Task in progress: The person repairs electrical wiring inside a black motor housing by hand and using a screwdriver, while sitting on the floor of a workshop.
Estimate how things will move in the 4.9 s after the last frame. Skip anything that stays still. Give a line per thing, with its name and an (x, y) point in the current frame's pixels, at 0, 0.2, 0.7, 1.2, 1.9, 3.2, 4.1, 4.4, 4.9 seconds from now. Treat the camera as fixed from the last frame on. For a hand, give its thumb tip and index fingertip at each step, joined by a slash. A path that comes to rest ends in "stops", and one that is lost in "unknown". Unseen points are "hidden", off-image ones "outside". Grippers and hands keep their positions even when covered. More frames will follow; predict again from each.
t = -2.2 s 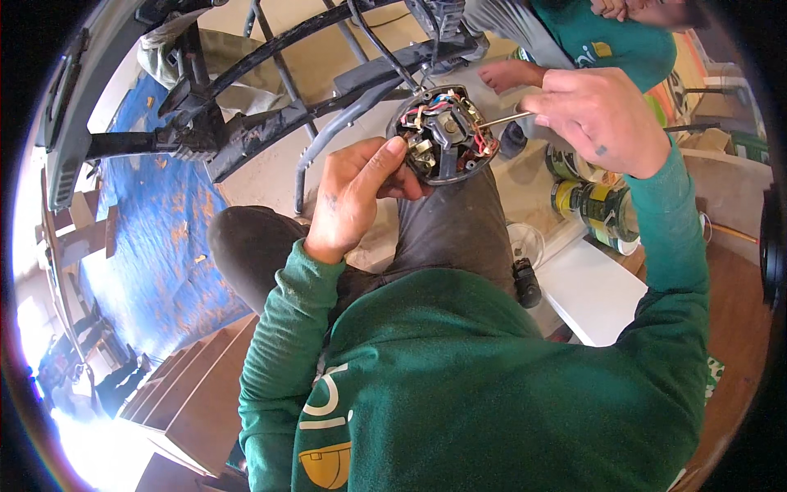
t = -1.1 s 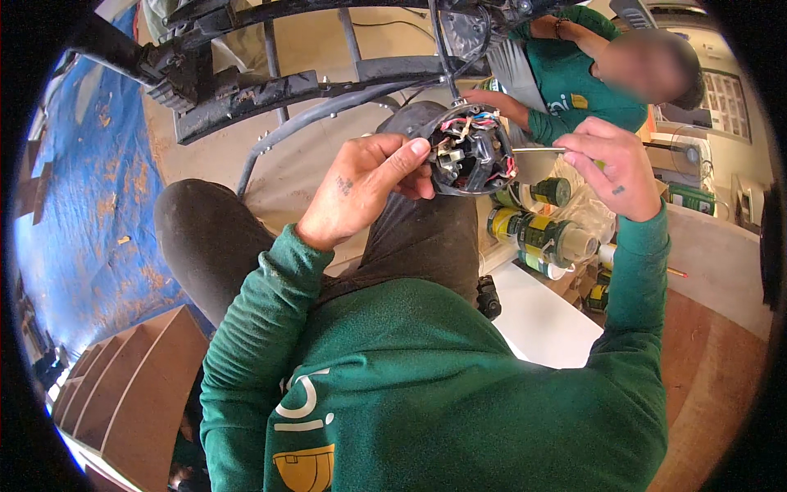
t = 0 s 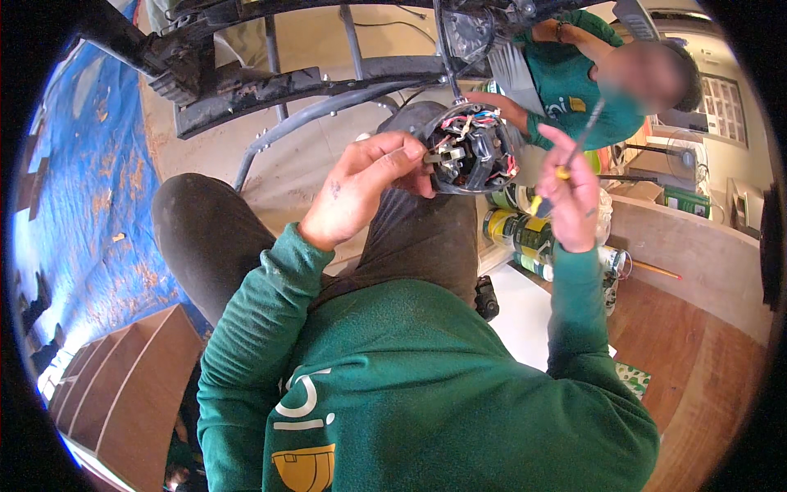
black motor housing with wires: (470, 149) (469, 148) (466, 149) (473, 140) (499, 146) (463, 148) (451, 141) stops
yellow and black screwdriver: (569, 161) (540, 150) (523, 136) (525, 135) (553, 134) (545, 118) (524, 134) stops
left hand: (421, 154)/(424, 170) (423, 158)/(426, 172) (417, 147)/(420, 164) (451, 170)/(424, 125) (488, 176)/(455, 114) (455, 202)/(432, 103) (451, 203)/(420, 100) (447, 211)/(405, 98) (400, 162)/(396, 141)
right hand: (542, 173)/(544, 130) (497, 202)/(512, 112) (490, 199)/(486, 109) (502, 181)/(493, 105) (557, 156)/(521, 111) (507, 131)/(502, 135) (487, 189)/(486, 121) (480, 185)/(482, 121) (477, 183)/(481, 118)

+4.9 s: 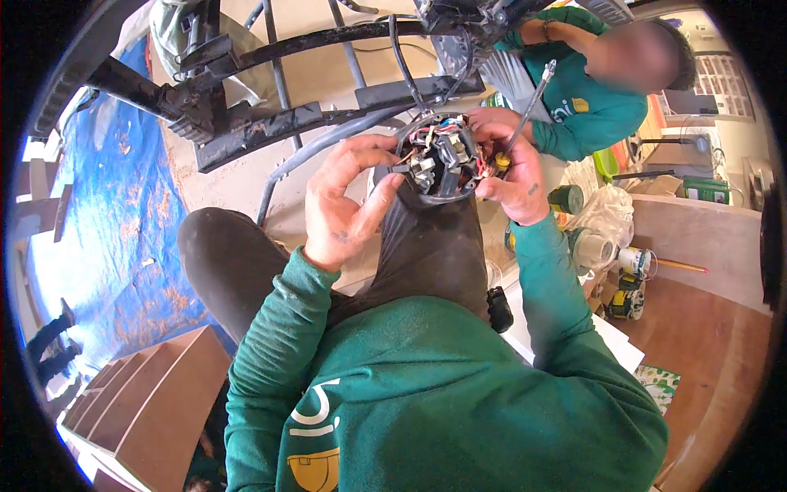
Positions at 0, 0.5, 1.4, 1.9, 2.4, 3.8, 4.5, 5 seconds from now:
yellow and black screwdriver: (512, 141) (514, 141) (509, 143) (510, 144) (533, 163) (533, 149) (524, 180) (553, 161)
left hand: (397, 183)/(391, 164) (405, 185)/(397, 160) (413, 193)/(425, 174) (397, 195)/(417, 169) (408, 187)/(400, 166) (412, 176)/(407, 154) (407, 180)/(403, 145) (413, 177)/(405, 161)
right hand: (470, 195)/(472, 132) (473, 193)/(474, 132) (466, 194)/(470, 133) (466, 193)/(469, 135) (540, 183)/(522, 151) (548, 174)/(497, 144) (541, 205)/(485, 180) (568, 196)/(510, 141)

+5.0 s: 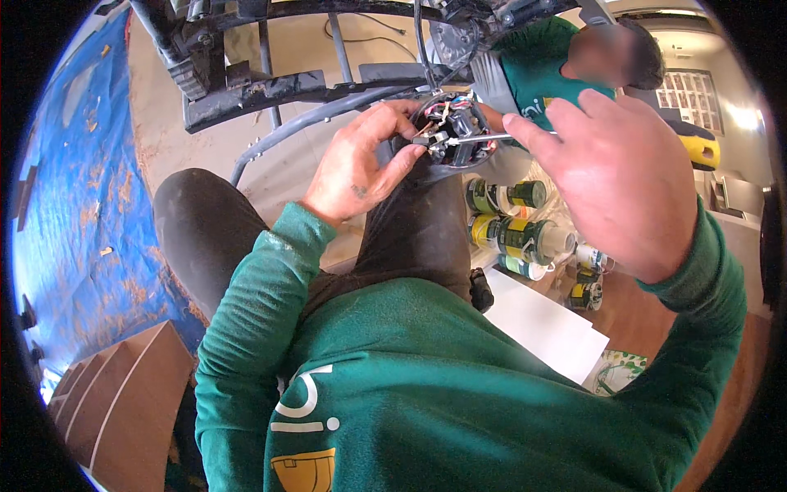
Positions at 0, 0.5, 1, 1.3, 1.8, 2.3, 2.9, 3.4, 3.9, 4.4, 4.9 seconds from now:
yellow and black screwdriver: (559, 135) (549, 133) (550, 131) (549, 133) (540, 126) (544, 133) (529, 114) (526, 119) (530, 121) (539, 125) (552, 130)
right hand: (570, 165)/(524, 117) (565, 157)/(519, 118) (563, 152)/(518, 117) (565, 151)/(516, 116) (552, 147)/(509, 115) (548, 153)/(511, 117) (538, 142)/(488, 112) (536, 147)/(483, 117) (538, 149)/(486, 118) (552, 146)/(502, 123) (562, 152)/(520, 129)

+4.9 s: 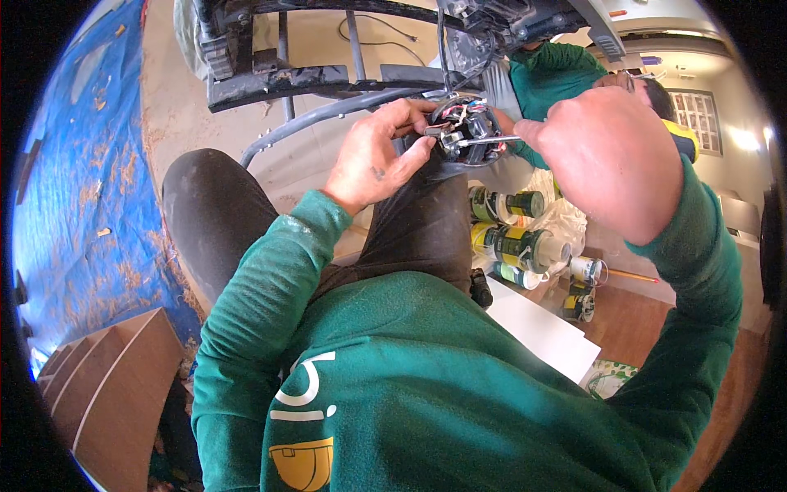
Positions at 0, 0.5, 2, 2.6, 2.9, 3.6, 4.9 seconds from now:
black motor housing with wires: (466, 134) (457, 132) (410, 134) (428, 135) (432, 135) (441, 133) (436, 139)
yellow and black screwdriver: (559, 135) (569, 130) (539, 170) (520, 158) (518, 155) (516, 176) (443, 125)
left hand: (426, 142)/(418, 130) (418, 146)/(411, 134) (417, 187)/(390, 87) (446, 194)/(398, 89) (453, 184)/(398, 91) (457, 184)/(391, 85) (432, 164)/(411, 140)
right hand: (568, 155)/(531, 133) (595, 142)/(568, 115) (540, 179)/(531, 153) (524, 166)/(509, 143) (522, 164)/(507, 141) (521, 164)/(503, 160) (425, 186)/(451, 97)

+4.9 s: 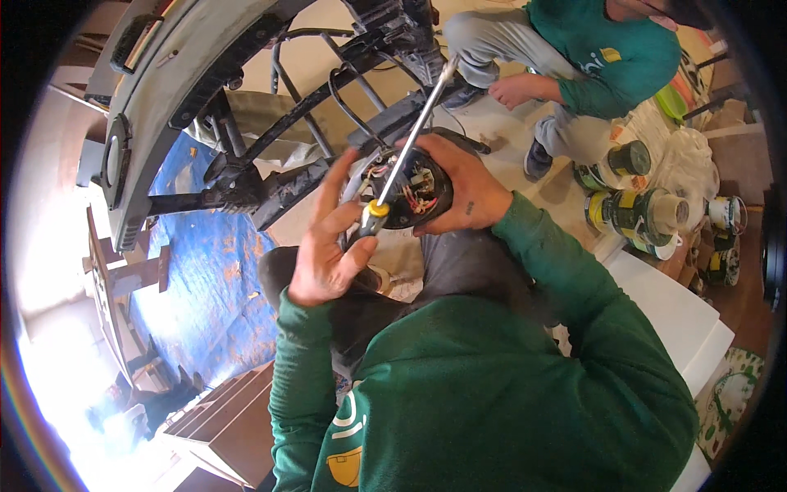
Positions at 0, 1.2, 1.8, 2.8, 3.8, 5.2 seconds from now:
yellow and black screwdriver: (386, 187) (316, 244) (281, 242) (285, 244) (307, 240) (317, 238)
left hand: (370, 242)/(370, 213) (291, 275)/(280, 257) (266, 263)/(251, 247) (275, 260)/(262, 246) (298, 258)/(285, 239) (296, 262)/(289, 243)
right hand: (422, 234)/(401, 139) (421, 233)/(405, 142) (413, 233)/(399, 147) (413, 234)/(399, 145) (417, 231)/(401, 144) (445, 181)/(438, 168)

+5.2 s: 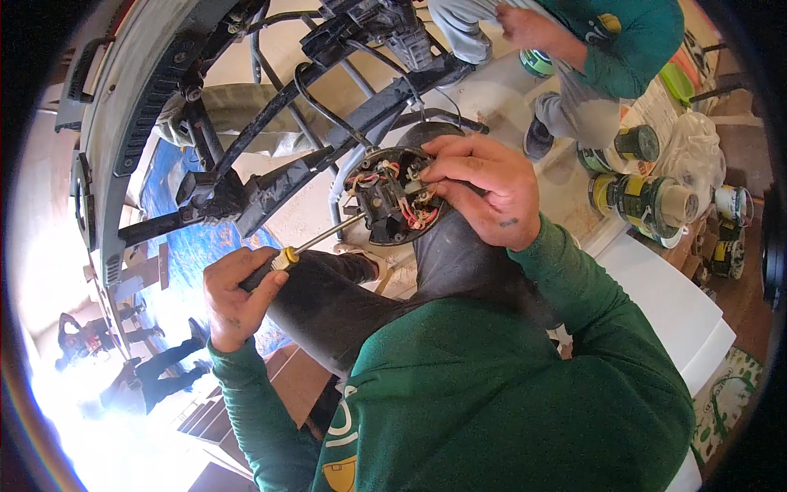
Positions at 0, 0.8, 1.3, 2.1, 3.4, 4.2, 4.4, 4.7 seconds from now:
black motor housing with wires: (396, 196) (396, 195) (393, 196) (390, 195) (382, 198) (379, 197) (382, 196) (387, 196)
yellow and black screwdriver: (301, 248) (302, 245) (297, 246) (254, 268) (313, 224) (333, 192) (342, 178) (344, 178)
left hand: (281, 276)/(272, 256) (282, 272)/(276, 255) (279, 271)/(271, 255) (205, 320)/(186, 274) (276, 264)/(252, 252) (304, 209)/(265, 206) (307, 179)/(262, 183) (309, 177)/(266, 179)
right hand: (437, 185)/(428, 173) (431, 189)/(431, 161) (428, 189)/(434, 174) (427, 186)/(433, 171) (415, 191)/(427, 181) (422, 192)/(404, 184) (432, 190)/(412, 179) (431, 189)/(417, 181)

